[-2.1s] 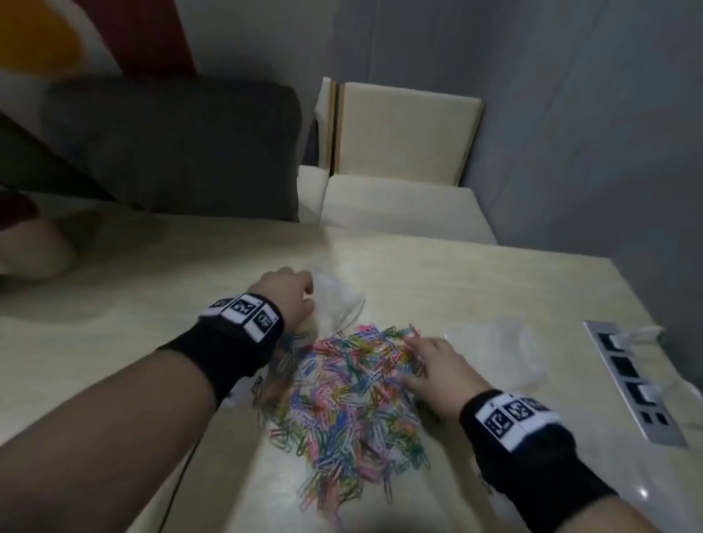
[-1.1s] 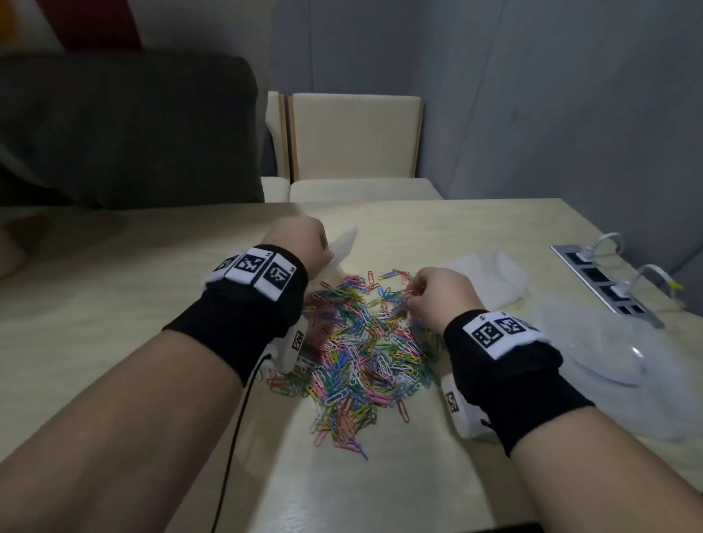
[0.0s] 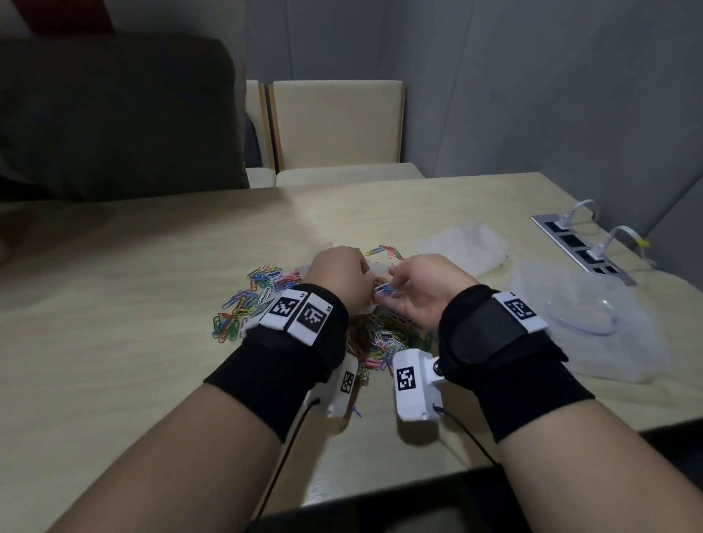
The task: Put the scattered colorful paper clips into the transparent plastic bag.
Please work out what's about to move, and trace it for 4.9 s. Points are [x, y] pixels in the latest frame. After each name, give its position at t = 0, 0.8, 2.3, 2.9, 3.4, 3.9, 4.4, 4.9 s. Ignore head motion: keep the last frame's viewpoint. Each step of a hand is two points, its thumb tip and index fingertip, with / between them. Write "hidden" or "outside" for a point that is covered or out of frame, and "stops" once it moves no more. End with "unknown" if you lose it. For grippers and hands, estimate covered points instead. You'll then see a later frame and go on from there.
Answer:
translucent plastic bag: [373, 273] [374, 277] [385, 280] [379, 280] [359, 279] [345, 275] [349, 277] [366, 284]
colorful paper clips: [376, 324] [377, 316] [381, 325] [380, 328] [365, 327] [351, 330] [368, 320] [376, 320]
left hand: [370, 271]/[367, 281] [364, 265]/[361, 281] [373, 267]/[375, 281] [367, 267]/[368, 281] [344, 267]/[347, 285] [330, 267]/[332, 282] [338, 272]/[340, 287] [358, 270]/[358, 282]
right hand: [394, 289]/[384, 273] [380, 345]/[400, 308] [405, 264]/[399, 268] [398, 277]/[409, 267] [399, 336]/[410, 333] [370, 330]/[370, 303] [394, 286]/[400, 285] [382, 263]/[382, 262]

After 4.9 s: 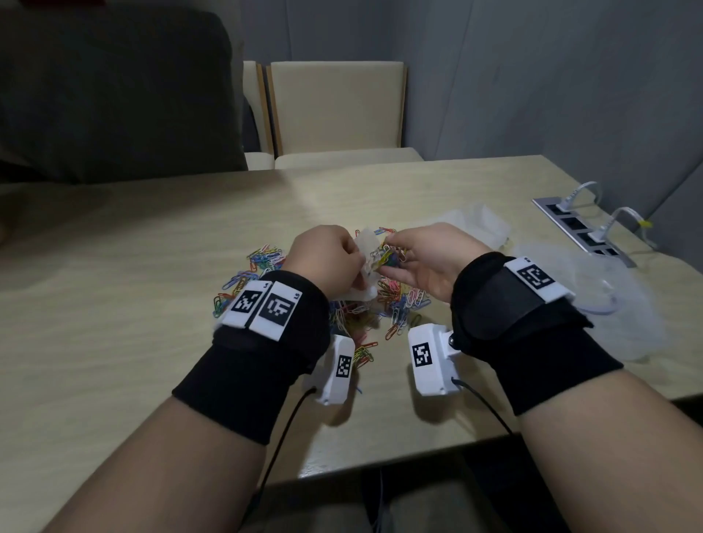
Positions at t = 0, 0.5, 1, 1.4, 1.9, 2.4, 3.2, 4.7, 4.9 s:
translucent plastic bag: [366, 264] [362, 264] [342, 258] [339, 258] [351, 263] [349, 265] [252, 224] [310, 270] [299, 263]
colorful paper clips: [376, 299] [371, 305] [345, 315] [345, 313] [358, 309] [357, 314] [307, 303] [329, 326] [320, 316]
left hand: [358, 250]/[358, 261] [347, 251]/[347, 263] [323, 247]/[328, 260] [328, 247]/[328, 261] [344, 247]/[344, 259] [339, 244]/[340, 258] [222, 180]/[226, 188] [298, 248]/[302, 268] [289, 232]/[286, 258]
right hand: [382, 242]/[382, 241] [394, 235]/[385, 234] [361, 318]/[369, 285] [392, 284]/[389, 291] [359, 245]/[358, 239] [369, 240]/[357, 235] [340, 294]/[336, 293] [340, 242]/[319, 238] [329, 280]/[340, 263]

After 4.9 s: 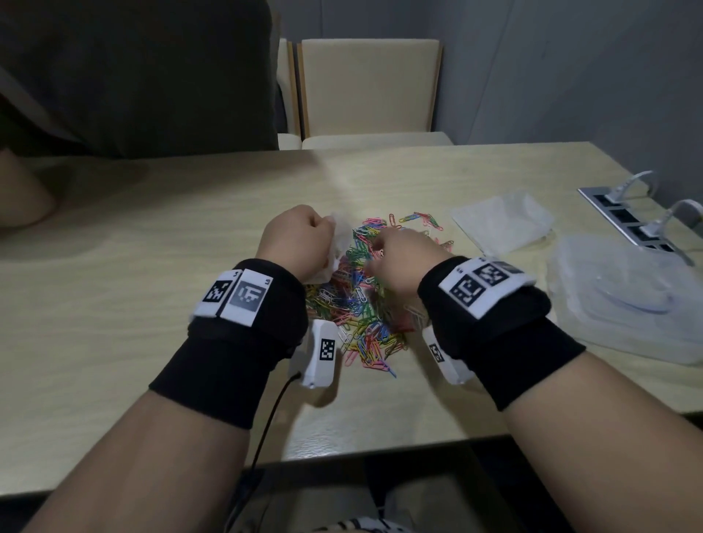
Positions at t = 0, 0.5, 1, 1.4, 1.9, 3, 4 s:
translucent plastic bag: [337, 244] [334, 245] [335, 247] [336, 255] [336, 257] [336, 259] [346, 265]
colorful paper clips: [357, 299] [355, 292] [367, 294] [366, 289] [368, 301] [363, 279] [365, 287]
left hand: [330, 212]/[324, 239] [330, 209]/[324, 239] [330, 212]/[323, 239] [335, 219]/[332, 242] [330, 217]/[329, 242] [325, 228]/[320, 252] [334, 231]/[336, 251]
right hand: [366, 263]/[376, 247] [377, 285]/[369, 281] [385, 253]/[382, 254] [353, 215]/[354, 218] [345, 210]/[343, 219] [392, 286]/[398, 284] [373, 256]/[365, 242]

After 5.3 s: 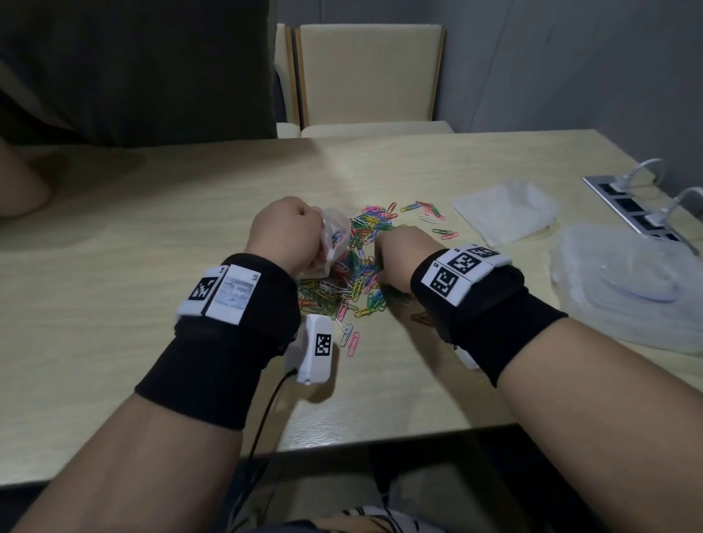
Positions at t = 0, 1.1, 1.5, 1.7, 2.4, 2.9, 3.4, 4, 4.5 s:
translucent plastic bag: [333, 240] [342, 246] [352, 250] [351, 251] [342, 242] [325, 241] [331, 243] [345, 249] [346, 251]
colorful paper clips: [356, 269] [367, 275] [364, 279] [361, 280] [363, 285] [348, 285] [357, 290] [365, 287] [368, 288]
left hand: [318, 206]/[319, 235] [333, 218]/[336, 242] [341, 224]/[346, 241] [342, 221]/[347, 239] [326, 203]/[329, 227] [315, 205]/[309, 233] [317, 209]/[319, 233] [341, 220]/[338, 239] [333, 220]/[336, 233]
right hand: [385, 271]/[383, 267] [396, 256]/[393, 255] [362, 225]/[368, 219] [363, 223]/[359, 223] [400, 210]/[402, 219] [343, 232]/[356, 217] [375, 260]/[377, 258] [360, 205]/[364, 203] [357, 218]/[342, 217]

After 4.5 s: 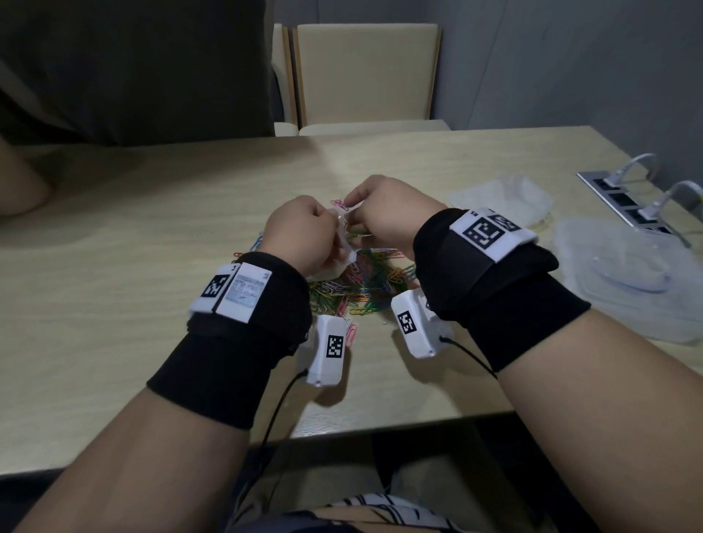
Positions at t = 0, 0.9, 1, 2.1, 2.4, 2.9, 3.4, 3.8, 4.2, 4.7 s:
translucent plastic bag: [343, 244] [343, 243] [342, 245] [339, 243] [340, 243] [339, 242] [305, 225] [247, 197] [306, 231] [316, 246]
colorful paper clips: [365, 280] [373, 284] [373, 284] [363, 280] [362, 279] [360, 283] [340, 276] [321, 267] [336, 271] [345, 276]
left hand: [329, 214]/[333, 227] [331, 207]/[335, 226] [332, 206]/[334, 227] [327, 208]/[332, 228] [328, 210]/[335, 229] [325, 205]/[330, 223] [273, 175]/[282, 192] [205, 141]/[211, 153] [286, 196]/[288, 213] [308, 212]/[308, 221]
right hand: [353, 212]/[339, 211] [412, 267]/[414, 269] [409, 277]/[420, 264] [395, 271]/[396, 271] [387, 247]/[380, 237] [354, 223]/[341, 218] [351, 271]/[382, 241] [352, 260]/[352, 248] [364, 243]/[361, 239] [321, 222]/[326, 216]

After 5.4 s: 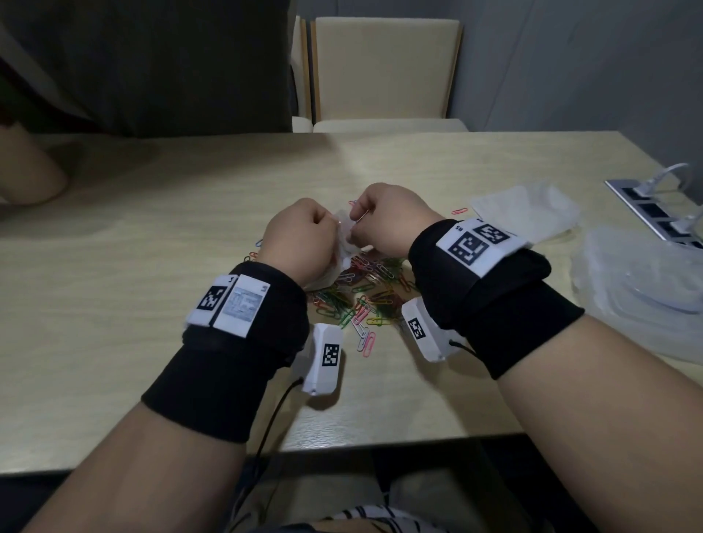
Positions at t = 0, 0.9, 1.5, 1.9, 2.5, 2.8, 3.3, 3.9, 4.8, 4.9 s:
translucent plastic bag: [343, 247] [311, 237] [321, 239] [327, 241] [334, 243] [335, 246] [327, 240] [254, 229] [200, 237] [203, 239]
colorful paper clips: [368, 288] [356, 275] [355, 288] [365, 286] [372, 283] [368, 285] [361, 290] [348, 280] [331, 284] [327, 283]
left hand: [329, 210]/[331, 224] [287, 194]/[293, 206] [312, 203]/[316, 218] [309, 212]/[316, 227] [328, 213]/[330, 235] [331, 211]/[331, 236] [308, 213]/[316, 226] [213, 159]/[230, 195] [138, 158]/[158, 196] [142, 164]/[163, 197]
right hand: [348, 238]/[351, 223] [357, 212]/[365, 206] [352, 261]/[361, 254] [380, 246]/[383, 247] [359, 221]/[363, 220] [349, 231]/[349, 232] [334, 211]/[338, 207] [344, 205]/[367, 220] [292, 228]/[300, 221] [272, 233]/[278, 219]

